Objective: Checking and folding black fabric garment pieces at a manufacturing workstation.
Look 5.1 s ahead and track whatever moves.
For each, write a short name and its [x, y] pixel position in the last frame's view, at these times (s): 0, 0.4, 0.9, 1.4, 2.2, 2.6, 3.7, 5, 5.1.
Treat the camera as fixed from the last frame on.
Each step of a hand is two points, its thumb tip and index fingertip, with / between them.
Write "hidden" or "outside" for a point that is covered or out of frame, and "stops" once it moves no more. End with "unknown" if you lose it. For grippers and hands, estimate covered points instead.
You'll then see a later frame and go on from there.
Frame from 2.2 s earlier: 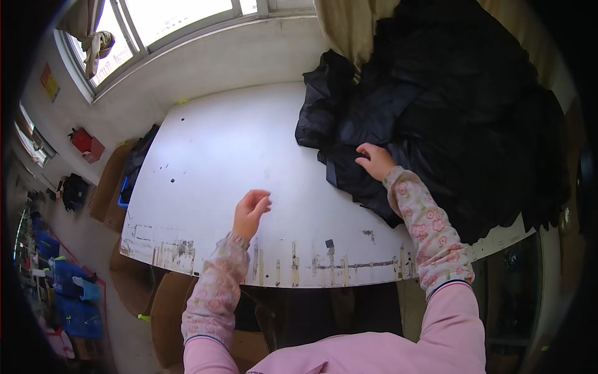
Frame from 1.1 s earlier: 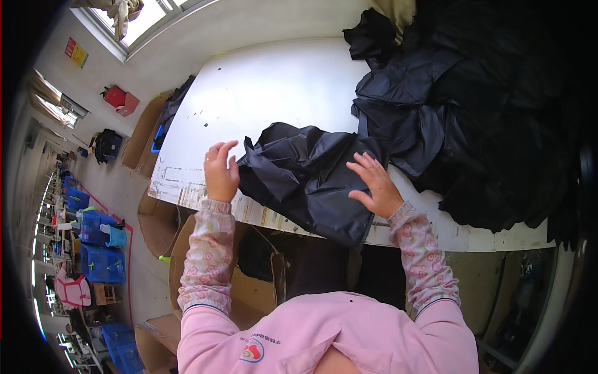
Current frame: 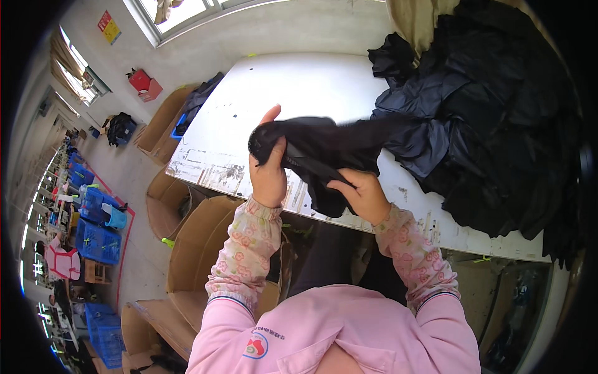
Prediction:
black fabric piece with mesh panel: [322, 154] [366, 207] [347, 211] [359, 233] [341, 141] [337, 207] [309, 174] [287, 159] [287, 159]
black fabric piece with mesh panel: hidden hidden hidden hidden hidden [418, 139] [418, 139] [391, 166] [402, 171]
left hand: [282, 138]/[277, 112] [330, 262]/[358, 237] [321, 148]/[330, 151] [344, 208]/[334, 195] [309, 181]/[332, 177] [248, 183]/[270, 196] [345, 232]/[354, 202] [378, 140]/[380, 127] [367, 131]/[370, 124]
right hand: [335, 183]/[335, 175] [388, 130]/[393, 125] [359, 195]/[362, 174] [379, 203]/[376, 187] [392, 102]/[388, 92] [405, 165]/[409, 159] [379, 157]/[389, 148] [421, 195]/[418, 194] [451, 176]/[449, 173]

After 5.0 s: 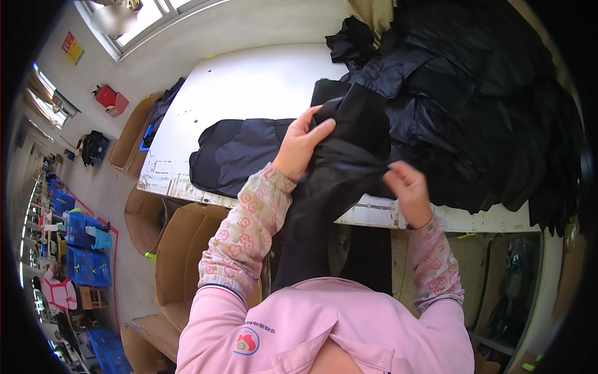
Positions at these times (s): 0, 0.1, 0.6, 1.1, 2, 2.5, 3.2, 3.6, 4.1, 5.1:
black fabric piece with mesh panel: [344, 154] [357, 157] [349, 164] [330, 192] [387, 214] [328, 200] [318, 205] [336, 222] [343, 167] [332, 190]
left hand: [332, 128]/[334, 113] [320, 120]/[323, 112] [310, 177]/[316, 183] [305, 183]/[281, 171] [346, 262]/[363, 244] [284, 168]/[303, 169] [278, 144]/[284, 139] [286, 158]/[289, 164] [316, 254]/[329, 233] [225, 171]/[252, 172]
right hand: [386, 179]/[384, 178] [419, 156]/[416, 152] [335, 202]/[335, 185] [372, 181]/[365, 178] [423, 127]/[421, 120] [386, 158]/[373, 151] [354, 179]/[351, 162] [367, 184]/[371, 168] [405, 85]/[395, 79] [424, 132]/[421, 136]

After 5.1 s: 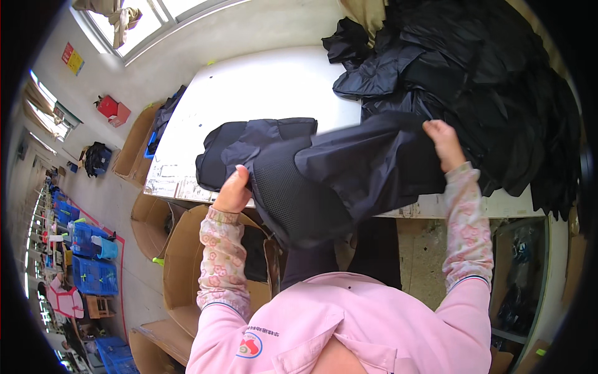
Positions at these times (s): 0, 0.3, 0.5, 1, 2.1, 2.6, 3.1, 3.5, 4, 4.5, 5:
black fabric piece with mesh panel: [341, 178] [383, 134] [278, 146] [279, 115] [256, 154] stops
black fabric piece with mesh panel: [370, 77] hidden hidden hidden [380, 86] [397, 178] [379, 182] [364, 183] [324, 94] [367, 150] [360, 179]
left hand: [239, 164]/[264, 165] [265, 144]/[265, 145] [295, 149]/[301, 150] [251, 176]/[251, 172] [298, 188]/[290, 165] [346, 166]/[340, 148] [327, 137]/[326, 141] [347, 183]/[344, 167] [309, 99]/[316, 83] [338, 132]/[303, 94] [336, 149]/[346, 135]
right hand: [425, 123]/[423, 127] [443, 91]/[422, 75] [216, 40]/[235, 7] [248, 23]/[271, 0] [385, 107]/[384, 109] [401, 153]/[399, 139] [418, 203]/[424, 189] [406, 209]/[405, 206] [380, 132]/[419, 61] [413, 134]/[410, 116] [382, 159]/[380, 152]

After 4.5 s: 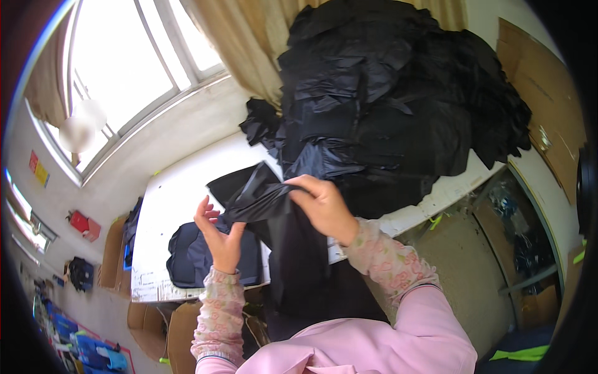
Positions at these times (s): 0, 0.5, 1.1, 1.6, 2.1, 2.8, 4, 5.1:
black fabric piece with mesh panel: [280, 220] [283, 245] [282, 250] [262, 253] [267, 231] [286, 250] [206, 217] [213, 251]
left hand: [244, 219]/[208, 200] [246, 232]/[251, 218] [252, 255]/[264, 236] [209, 223]/[217, 220] [245, 255]/[246, 253] [229, 251]/[253, 241] [178, 253]/[185, 249] [249, 279]/[237, 262]
right hand: [293, 195]/[285, 183] [279, 226]/[275, 222] [302, 179]/[300, 173] [285, 217]/[279, 207] [287, 172]/[287, 166] [299, 209]/[304, 202] [171, 165]/[176, 136] [266, 140]/[269, 135]

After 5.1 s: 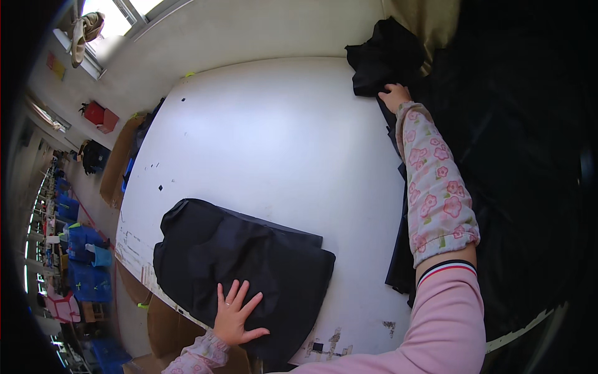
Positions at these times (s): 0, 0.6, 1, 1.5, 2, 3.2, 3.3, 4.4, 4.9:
black fabric piece with mesh panel: [385, 58] [418, 223] [401, 322] [365, 349] [361, 309] outside outside outside outside
left hand: [271, 332]/[261, 296] [281, 330]/[264, 291] [299, 328]/[314, 299] [301, 344]/[300, 325] [330, 362]/[313, 353] outside outside outside outside
right hand: [378, 95]/[384, 88] [567, 263]/[570, 267] outside outside [426, 343]/[436, 342] outside outside outside unknown

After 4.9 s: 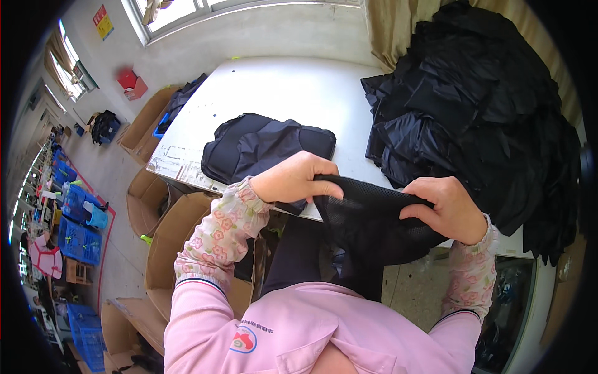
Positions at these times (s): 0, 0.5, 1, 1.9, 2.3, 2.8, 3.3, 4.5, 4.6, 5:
black fabric piece with mesh panel: [374, 223] [406, 145] [385, 158] [386, 148] [262, 140] [306, 137] [276, 154] [275, 149] stops
black fabric piece with mesh panel: hidden hidden hidden hidden hidden hidden hidden [381, 138] [364, 142] [363, 177]
left hand: [342, 192]/[340, 184] [343, 245]/[347, 213] [349, 177]/[366, 178] [304, 159]/[313, 162] [326, 187]/[338, 190] [240, 145]/[244, 145] [295, 177]/[293, 152] [370, 172]/[373, 158] [356, 156]/[365, 152] [359, 199]/[363, 140]
right hand: [406, 212]/[411, 196] [454, 112]/[445, 109] [434, 118]/[424, 112] [385, 57]/[364, 37] [214, 24]/[257, 15] [306, 46]/[316, 26] [305, 175]/[320, 172] [420, 115]/[428, 94] [392, 171]/[407, 122] [368, 182]/[368, 164]

